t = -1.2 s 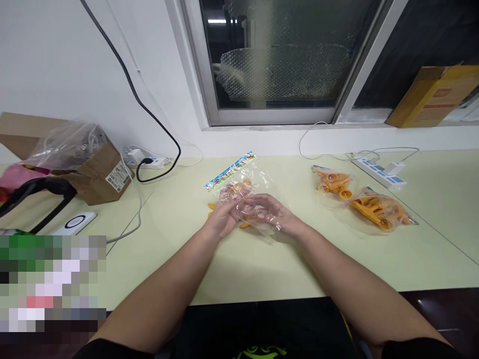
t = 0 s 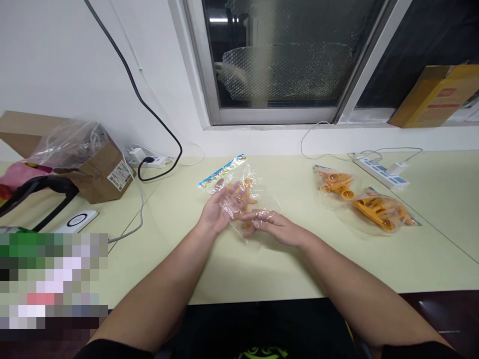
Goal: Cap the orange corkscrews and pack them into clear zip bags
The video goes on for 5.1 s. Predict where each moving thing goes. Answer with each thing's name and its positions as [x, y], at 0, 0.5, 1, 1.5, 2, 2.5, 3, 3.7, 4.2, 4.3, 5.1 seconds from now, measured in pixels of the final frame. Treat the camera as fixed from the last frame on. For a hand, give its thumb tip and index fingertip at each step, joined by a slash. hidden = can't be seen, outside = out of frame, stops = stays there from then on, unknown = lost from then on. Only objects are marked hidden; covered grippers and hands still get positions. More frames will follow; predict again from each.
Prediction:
clear zip bag with colorful header: [238, 196] [216, 181] [215, 184] [212, 184] [220, 185] [234, 186] [247, 193] [222, 181] [223, 182] [223, 183] [227, 186]
orange T-handled corkscrew: [248, 217] [249, 215] [263, 210] [272, 189] [264, 198] [251, 193] [241, 198] [216, 187] [218, 188] stops
orange T-handled corkscrew: [228, 218] [228, 218] [228, 218] [228, 218] [228, 218] [228, 218] [228, 218] [228, 218] [248, 221] [253, 219] [259, 203]
left hand: [229, 187]/[227, 182] [196, 180]/[199, 177] [205, 182]/[204, 181] [202, 180]/[202, 181] [207, 180]/[208, 178] [222, 183]/[224, 177] [238, 190]/[239, 185] [200, 180]/[208, 179] [205, 181]/[211, 179] [204, 181]/[210, 179] [209, 183]/[214, 180]
right hand: [253, 224]/[240, 220] [254, 226]/[247, 216] [273, 226]/[265, 222] [279, 198]/[278, 198] [273, 201]/[277, 193] [264, 201]/[263, 201] [257, 205]/[259, 200] [246, 233]/[234, 217] [261, 226]/[258, 221] [263, 221]/[263, 215] [268, 208]/[265, 201]

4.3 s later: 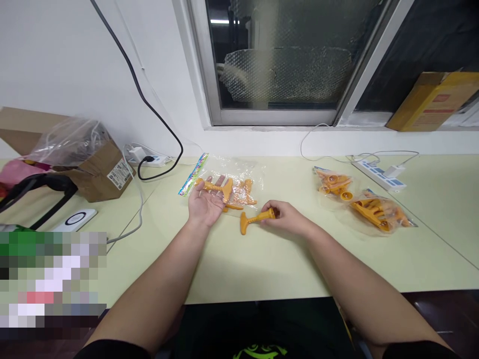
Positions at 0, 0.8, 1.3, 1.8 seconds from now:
clear zip bag with colorful header: [224, 182] [228, 186] [241, 192] [246, 196]
orange T-handled corkscrew: [219, 188] [221, 190] [235, 198] [240, 199]
orange T-handled corkscrew: [256, 218] [262, 202] [255, 193] [255, 196]
left hand: [205, 181]/[211, 179] [210, 183]/[215, 180] [228, 188]/[233, 181] [242, 194]/[253, 192]
right hand: [263, 221]/[263, 215] [269, 208]/[265, 201] [265, 198]/[262, 195] [265, 196]/[271, 196]

